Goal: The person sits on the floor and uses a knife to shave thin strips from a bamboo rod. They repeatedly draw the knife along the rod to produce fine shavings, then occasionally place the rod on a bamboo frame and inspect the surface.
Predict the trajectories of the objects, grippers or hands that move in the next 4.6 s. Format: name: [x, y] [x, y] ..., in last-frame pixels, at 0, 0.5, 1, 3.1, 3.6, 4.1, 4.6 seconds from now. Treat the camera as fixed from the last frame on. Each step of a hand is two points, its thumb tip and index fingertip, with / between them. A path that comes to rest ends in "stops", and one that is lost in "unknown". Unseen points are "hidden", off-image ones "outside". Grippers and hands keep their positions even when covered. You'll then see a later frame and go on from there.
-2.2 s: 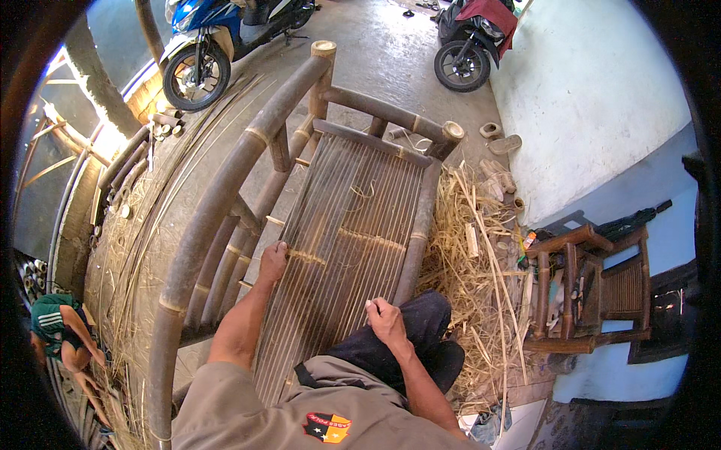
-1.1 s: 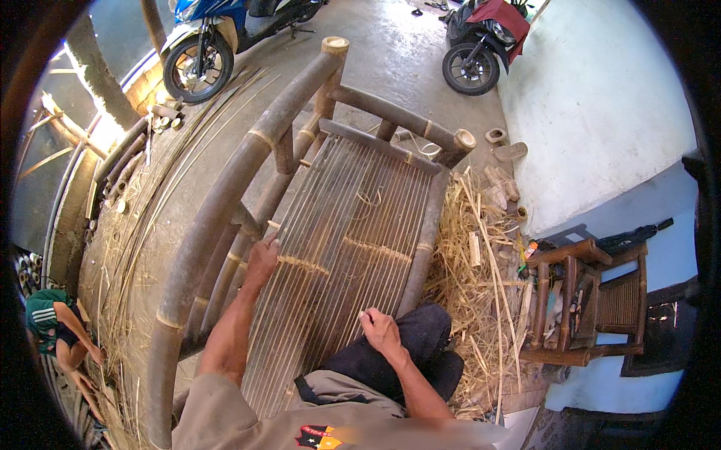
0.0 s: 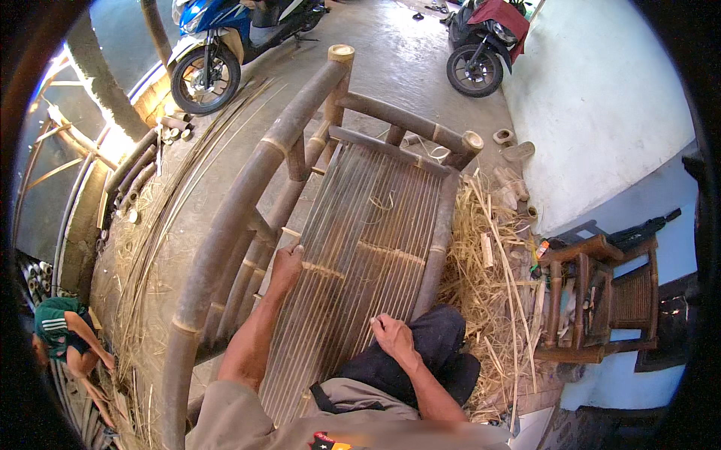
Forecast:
thin bamboo slat: [299, 245] [310, 259] [400, 195] [478, 302] [484, 296] [486, 295] [491, 298]
long-bladed knife: hidden [463, 361] [463, 361] [460, 355] [462, 348] [464, 336] [461, 341]
left hand: [297, 247]/[297, 241] [313, 269]/[310, 261] [402, 197]/[396, 196] [477, 301]/[479, 299] [485, 293]/[485, 292] [489, 289]/[487, 289] [493, 294]/[492, 293]
right hand: [375, 320]/[381, 324] [383, 313]/[387, 318] [427, 329]/[423, 333] [449, 365]/[449, 370] [451, 355]/[452, 361] [452, 353]/[452, 356] [458, 352]/[458, 354]

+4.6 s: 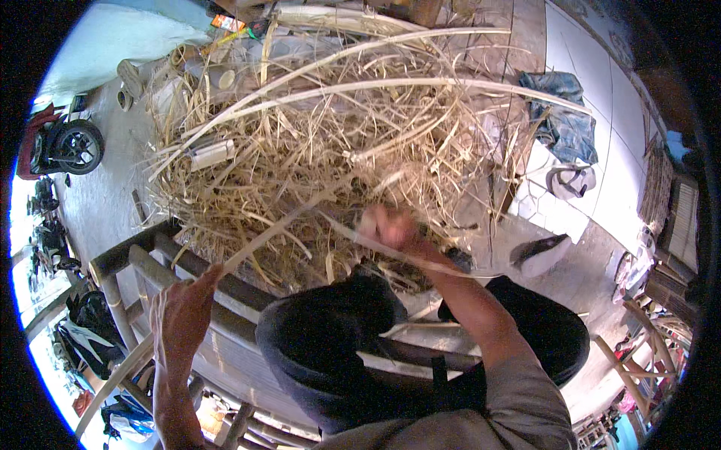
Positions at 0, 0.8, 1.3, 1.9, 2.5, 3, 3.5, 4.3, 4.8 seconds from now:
thin bamboo slat: [222, 270] [215, 326] [157, 332] [188, 382] [255, 407] [268, 398] [268, 397] [247, 408] [253, 396]
long-bladed knife: [344, 219] [380, 181] [358, 260] [358, 260] hidden hidden hidden hidden hidden
left hand: [207, 288]/[213, 270] [219, 333]/[219, 323] [149, 325]/[155, 314] [186, 382]/[190, 369] [261, 410]/[250, 404] [273, 401]/[265, 394] [277, 400]/[271, 393] [249, 410]/[244, 403] [257, 399]/[251, 393]
right hand: [364, 228]/[373, 212] [403, 212]/[420, 203] [253, 369]/[255, 349] [260, 418]/[271, 414] [285, 378]/[293, 373] [282, 386]/[290, 376] stops

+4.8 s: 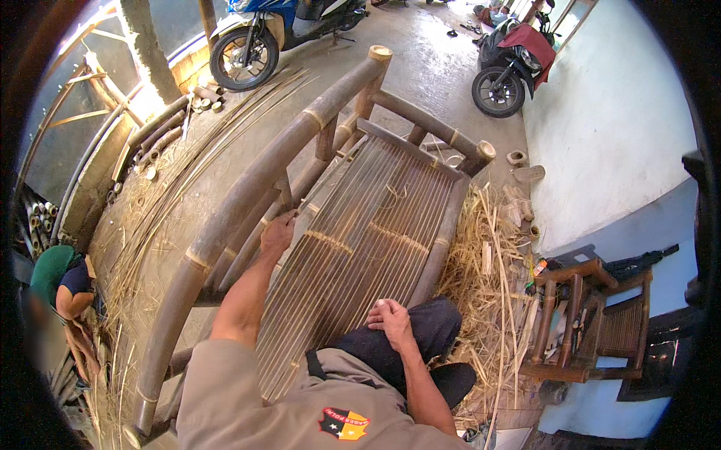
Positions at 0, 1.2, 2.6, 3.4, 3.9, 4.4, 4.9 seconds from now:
thin bamboo slat: [294, 215] [268, 280] [258, 302] [298, 236] [304, 232] [298, 239] [296, 241]
left hand: [294, 221]/[294, 212] [219, 356]/[220, 365] [229, 358]/[225, 367] [301, 238]/[291, 238] [304, 234]/[295, 244] [298, 240]/[291, 247] [302, 245]/[293, 258]
right hand: [381, 301]/[374, 306] [387, 296]/[382, 300] [392, 290]/[386, 296] [394, 294]/[386, 299] [396, 296]/[388, 300] [394, 293]/[386, 298] [388, 291]/[382, 296]

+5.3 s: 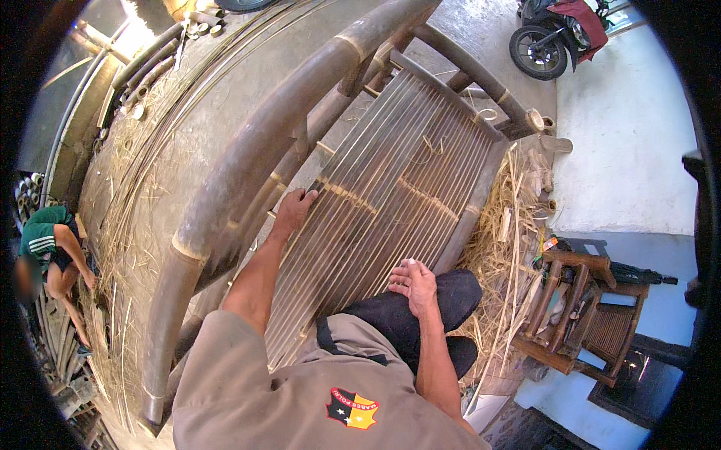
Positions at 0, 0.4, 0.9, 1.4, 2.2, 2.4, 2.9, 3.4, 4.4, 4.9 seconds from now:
left hand: [315, 192]/[303, 203] [313, 190]/[305, 195] [315, 187]/[309, 193] [327, 196]/[308, 188] [333, 206]/[313, 179] [337, 210]/[312, 180] [338, 212]/[311, 182] [334, 207]/[308, 178] [330, 205]/[303, 168] [318, 214]/[302, 187]
right hand: [410, 260]/[403, 263] [410, 260]/[401, 263] [408, 258]/[400, 262] [404, 257]/[397, 261] [340, 267]/[351, 240] [339, 269]/[350, 240] [339, 269]/[350, 241] [336, 262]/[346, 234] [360, 270]/[367, 257] [364, 272]/[372, 258]

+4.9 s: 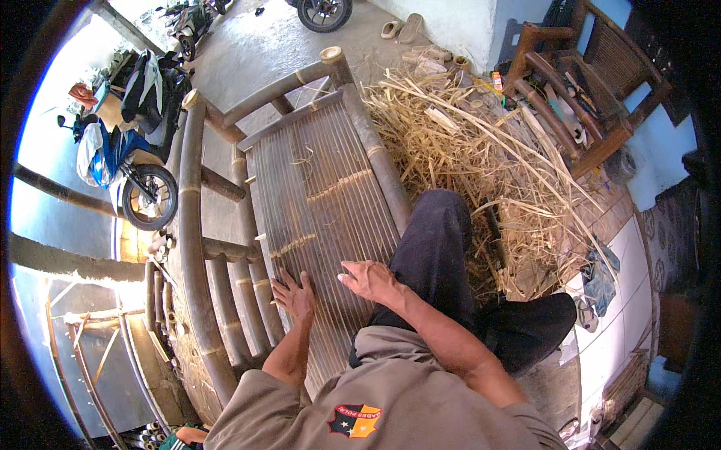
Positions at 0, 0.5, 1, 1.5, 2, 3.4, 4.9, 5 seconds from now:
right hand: [342, 277]/[346, 263] [344, 278]/[349, 264] [348, 277]/[353, 264] [349, 276]/[356, 263] [354, 276]/[359, 261] [334, 274]/[339, 263] [506, 160]/[509, 154] [507, 159]/[510, 155]

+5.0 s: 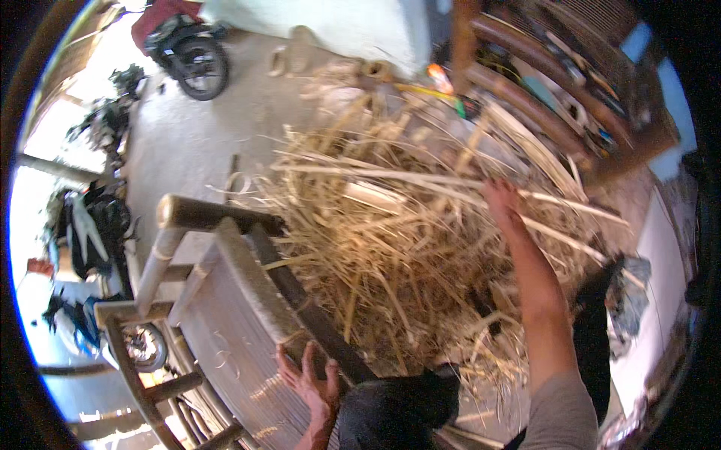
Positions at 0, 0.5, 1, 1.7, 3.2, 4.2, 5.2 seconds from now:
long-bladed knife: [480, 299] [480, 299] [480, 299] [476, 318] [488, 412] [430, 414] [414, 324]
long pale bamboo strip: [467, 183] [442, 211] [400, 239] [235, 256] hidden hidden outside
left hand: [333, 362]/[310, 346] [320, 339]/[303, 317] [236, 293]/[263, 288] unknown
right hand: [490, 192]/[492, 182] [455, 231]/[465, 215] [468, 347]/[475, 340] [487, 346]/[488, 347] outside outside [457, 384]/[464, 373]

